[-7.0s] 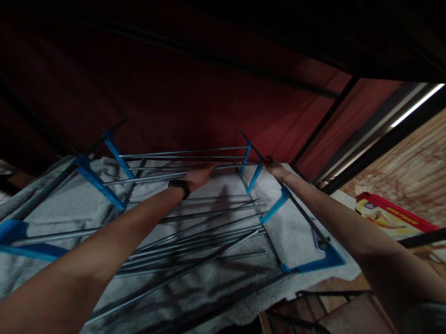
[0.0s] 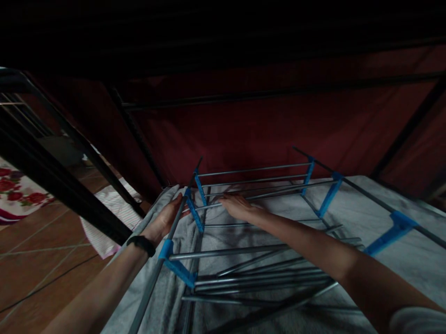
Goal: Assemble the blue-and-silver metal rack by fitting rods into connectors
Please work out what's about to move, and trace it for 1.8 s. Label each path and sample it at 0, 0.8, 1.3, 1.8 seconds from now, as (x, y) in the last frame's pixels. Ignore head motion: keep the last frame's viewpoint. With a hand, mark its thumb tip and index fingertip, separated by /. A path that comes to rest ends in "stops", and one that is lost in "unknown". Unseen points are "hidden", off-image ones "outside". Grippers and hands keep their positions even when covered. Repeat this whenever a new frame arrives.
silver metal rod: (266, 194) (256, 192) (263, 188) (264, 188)
left hand: (185, 195)/(189, 199) (196, 201)/(192, 204) stops

